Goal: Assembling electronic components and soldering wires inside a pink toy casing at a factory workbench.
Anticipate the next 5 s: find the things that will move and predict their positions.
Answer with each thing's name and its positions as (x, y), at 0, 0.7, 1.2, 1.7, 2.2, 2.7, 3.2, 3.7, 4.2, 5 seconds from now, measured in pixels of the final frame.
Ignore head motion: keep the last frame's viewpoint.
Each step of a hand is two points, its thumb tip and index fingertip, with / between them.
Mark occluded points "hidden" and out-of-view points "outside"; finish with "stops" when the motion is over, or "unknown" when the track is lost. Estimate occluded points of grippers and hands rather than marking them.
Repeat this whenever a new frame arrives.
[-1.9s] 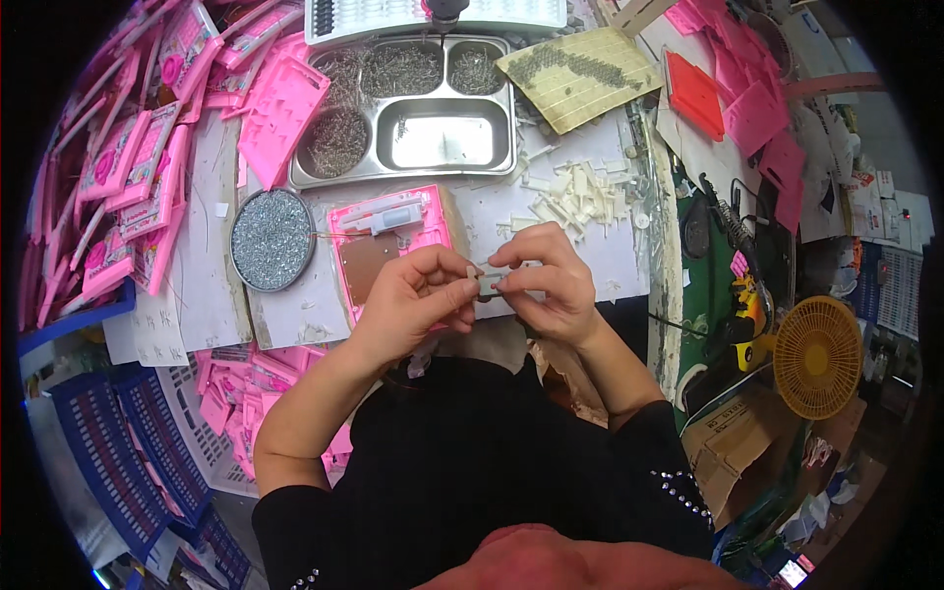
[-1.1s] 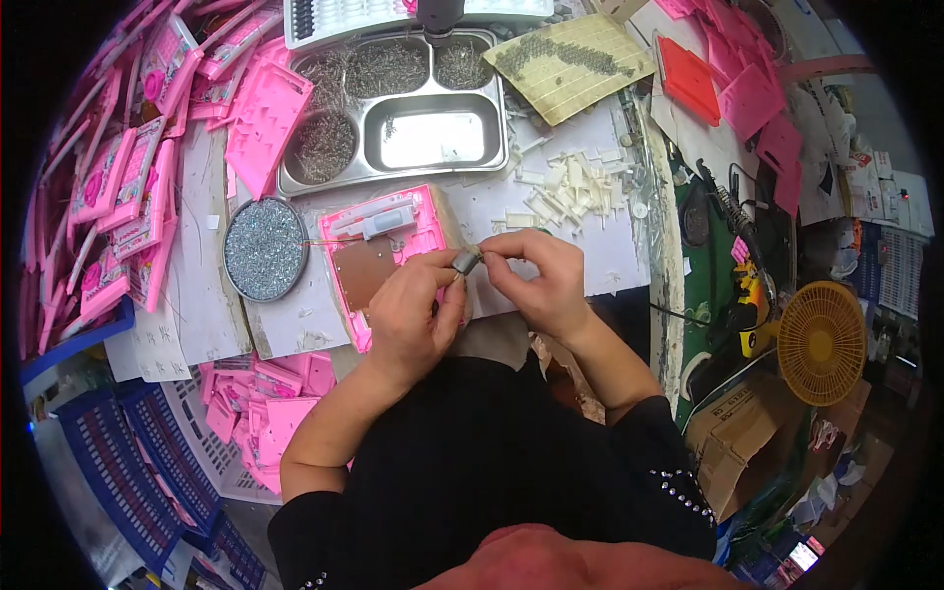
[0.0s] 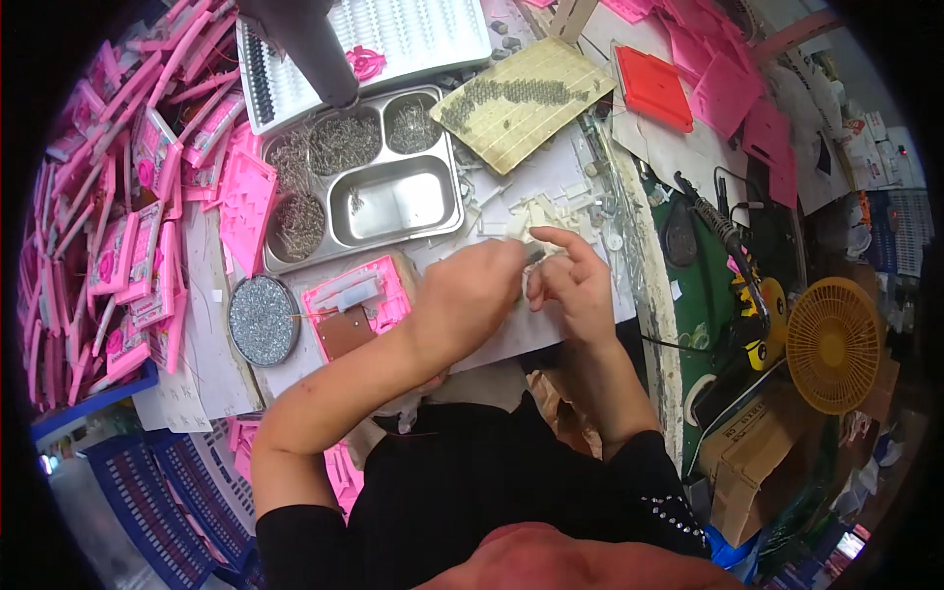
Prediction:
small silver motor: (533, 254) (570, 251) (530, 286) (533, 279) (435, 355) (425, 373) (410, 375) (411, 313) (404, 304) hidden
left hand: (509, 274)/(513, 253) (469, 111)/(470, 106) (499, 193)/(497, 186) (417, 364)/(419, 353) (427, 377)/(410, 350) (412, 380)/(399, 372) (404, 380)/(390, 376) (342, 327)/(323, 298) (340, 329)/(331, 318) (352, 344)/(341, 341)
right hand: (538, 273)/(532, 236) (563, 269)/(561, 227) (536, 304)/(525, 276) (543, 294)/(530, 263) (445, 372)/(422, 335) (436, 381)/(431, 362) (428, 384)/(409, 371) (423, 322)/(412, 300) (414, 311)/(407, 289) (370, 324)/(364, 314)

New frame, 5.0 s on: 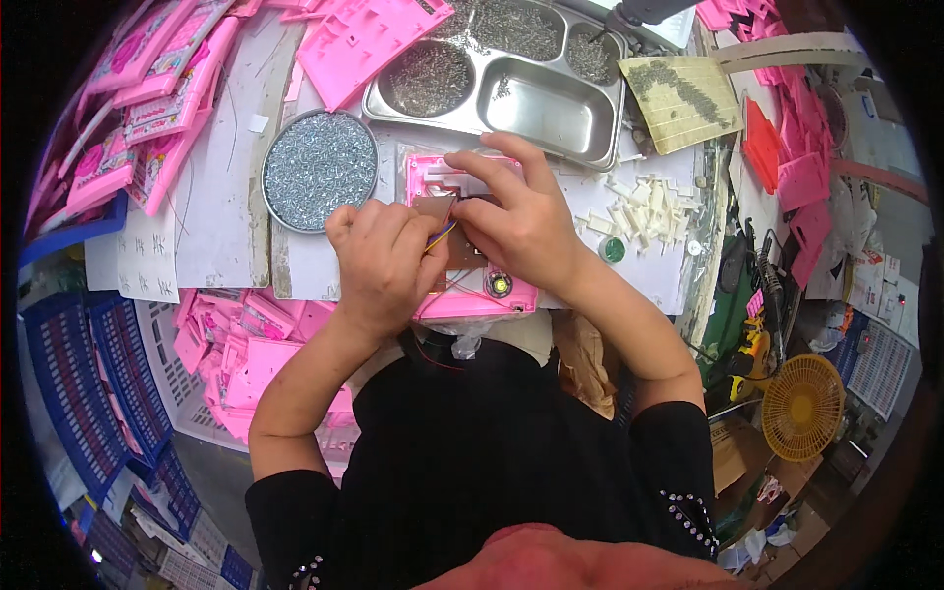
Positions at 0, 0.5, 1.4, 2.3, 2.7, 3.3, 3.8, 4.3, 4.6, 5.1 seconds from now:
black soldering iron: (764, 273) (764, 273) (764, 273) (764, 273) (780, 315) (633, 297) (622, 299) (626, 301) (626, 299) (625, 287)
left hand: (435, 239)/(431, 232) (409, 222)/(402, 218) (490, 234)/(499, 207) (493, 219)/(497, 205) (492, 227)/(487, 217) (496, 234)/(501, 225) (496, 233)/(501, 223) (496, 233)/(501, 223) (498, 233)/(500, 221) (504, 221)/(502, 215)
right hand: (472, 224)/(474, 211) (482, 211)/(488, 200) (519, 227)/(524, 216) (750, 305)/(752, 297) (780, 331)/(782, 331) (576, 298)/(594, 276) (563, 296)/(581, 275) (568, 298)/(587, 279) (568, 293)/(586, 274) (569, 280)/(587, 260)

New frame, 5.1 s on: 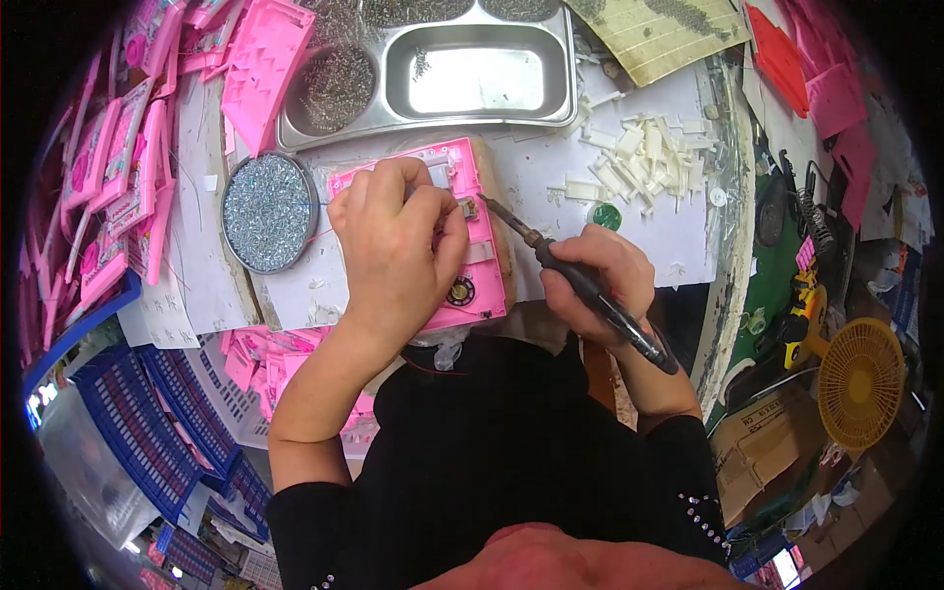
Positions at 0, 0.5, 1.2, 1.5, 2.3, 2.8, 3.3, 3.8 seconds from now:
black soldering iron: (586, 288) (583, 280) (600, 273) (590, 273) (606, 278) (611, 284) (607, 284) (589, 290)
left hand: (452, 217)/(445, 212) (452, 215)/(444, 208) (452, 215)/(445, 210) (451, 215)/(442, 210) (452, 214)/(445, 209) (452, 217)/(446, 209) (453, 230)/(445, 214) (353, 238)/(347, 229)
right hand: (542, 271)/(556, 245) (541, 271)/(549, 249) (562, 264)/(564, 242) (552, 264)/(551, 248) (568, 265)/(566, 248) (573, 267)/(573, 248) (573, 266)/(572, 248) (571, 254)/(572, 232)

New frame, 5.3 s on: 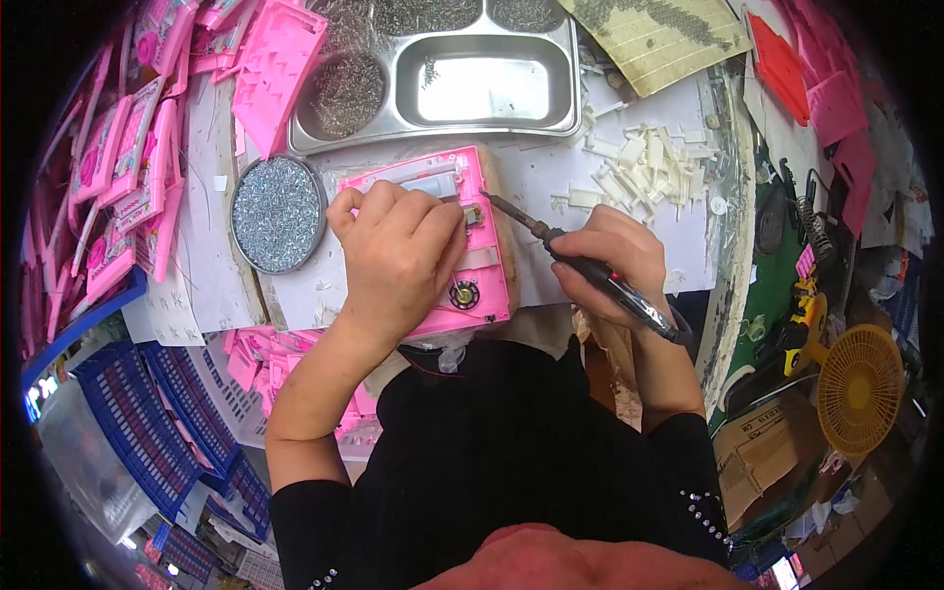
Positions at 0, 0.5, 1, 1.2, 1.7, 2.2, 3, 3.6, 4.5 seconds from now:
black soldering iron: (596, 273) (593, 276) (597, 272) (600, 268) (603, 270) (599, 268) (611, 269) (614, 270) (591, 237)
left hand: (458, 223)/(453, 218) (458, 221)/(452, 221) (458, 220)/(447, 226) (460, 220)/(449, 226) (459, 222)/(450, 224) (460, 223)/(452, 224) (460, 223)/(453, 220) (457, 226)/(450, 217) (385, 206)/(381, 193)
right hand: (557, 263)/(559, 240) (559, 272)/(558, 252) (564, 269)/(559, 253) (563, 266)/(559, 249) (564, 266)/(559, 249) (562, 265)/(558, 250) (575, 263)/(570, 247) (578, 264)/(574, 247) (543, 235)/(546, 198)

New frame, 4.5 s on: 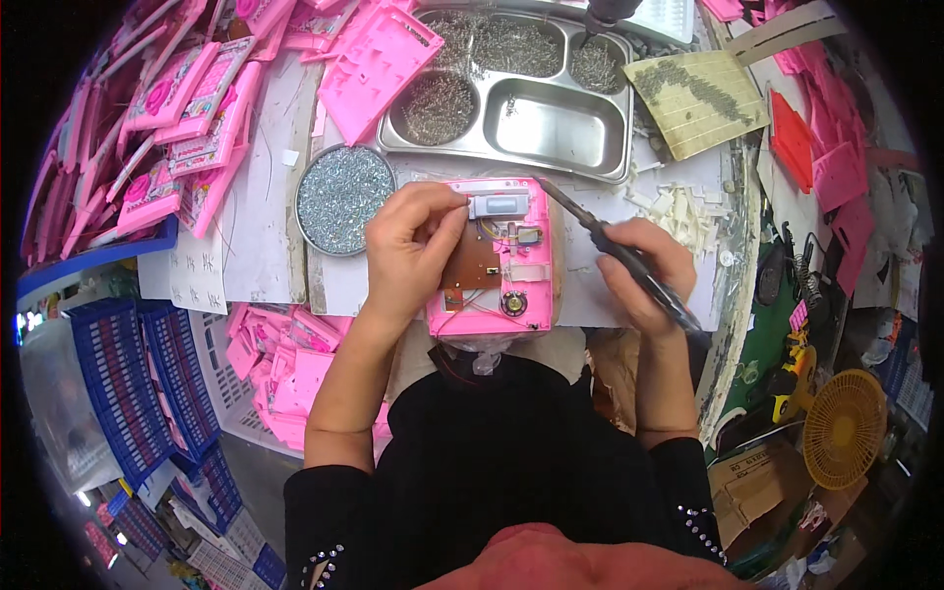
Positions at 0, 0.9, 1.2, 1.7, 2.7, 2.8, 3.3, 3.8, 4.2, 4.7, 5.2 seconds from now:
black soldering iron: (633, 265) (623, 275) (599, 298) (589, 296) (594, 295) (593, 294) (589, 287) (587, 285) (589, 288) (632, 298) (635, 296)
left hand: (460, 212)/(460, 200) (485, 231)/(477, 227) stops
right hand: (594, 260)/(603, 230) (577, 262)/(589, 230) (565, 290)/(568, 269) (556, 285)/(555, 265) (563, 288)/(564, 274) (562, 287)/(563, 273) (558, 279)/(556, 259) (556, 274)/(554, 259) (556, 279)/(556, 261) (599, 292)/(613, 265) (606, 289)/(616, 265)

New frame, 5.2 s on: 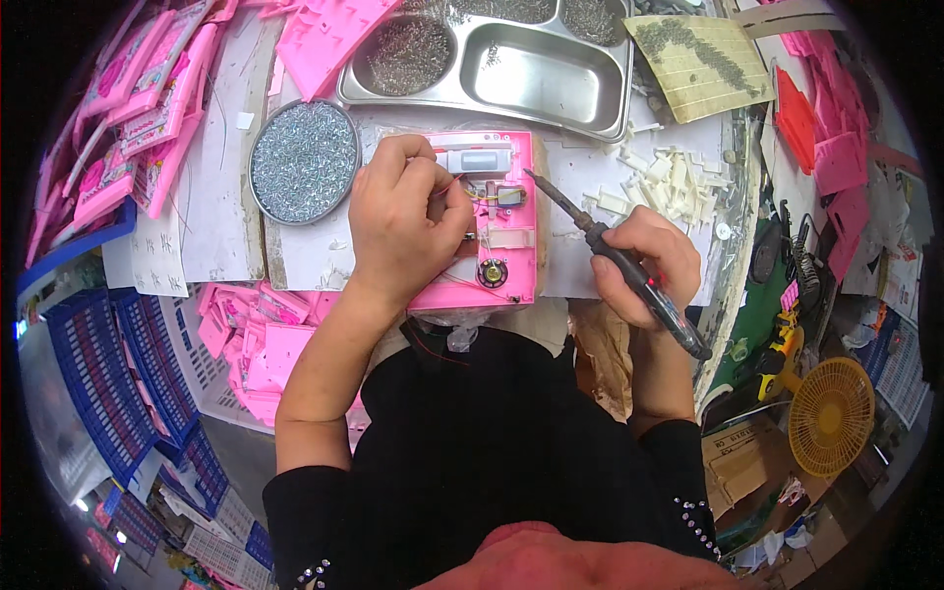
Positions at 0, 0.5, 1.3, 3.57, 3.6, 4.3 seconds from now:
black soldering iron: (630, 268) (649, 268) (544, 217) (623, 306) (623, 306) (605, 310)
left hand: (452, 191)/(441, 189) (454, 234)/(466, 213) (483, 232)/(481, 221) (472, 267)/(482, 250) stops
right hand: (597, 259)/(610, 232) (617, 259)/(631, 233) (507, 229)/(519, 168) (586, 304)/(589, 283) (585, 304)/(589, 284) (568, 308)/(570, 289)

